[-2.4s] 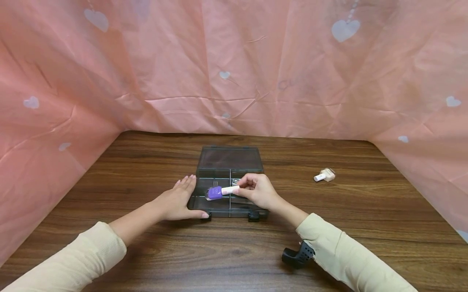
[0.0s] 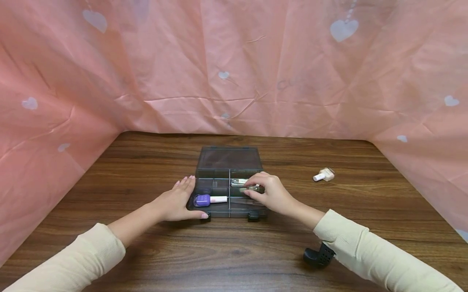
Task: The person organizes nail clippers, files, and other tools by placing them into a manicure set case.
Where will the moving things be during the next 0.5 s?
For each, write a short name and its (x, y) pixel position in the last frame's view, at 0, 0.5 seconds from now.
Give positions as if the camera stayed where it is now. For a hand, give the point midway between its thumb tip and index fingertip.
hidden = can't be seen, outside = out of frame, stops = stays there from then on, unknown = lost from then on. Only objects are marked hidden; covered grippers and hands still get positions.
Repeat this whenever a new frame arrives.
right hand: (248, 189) (273, 189)

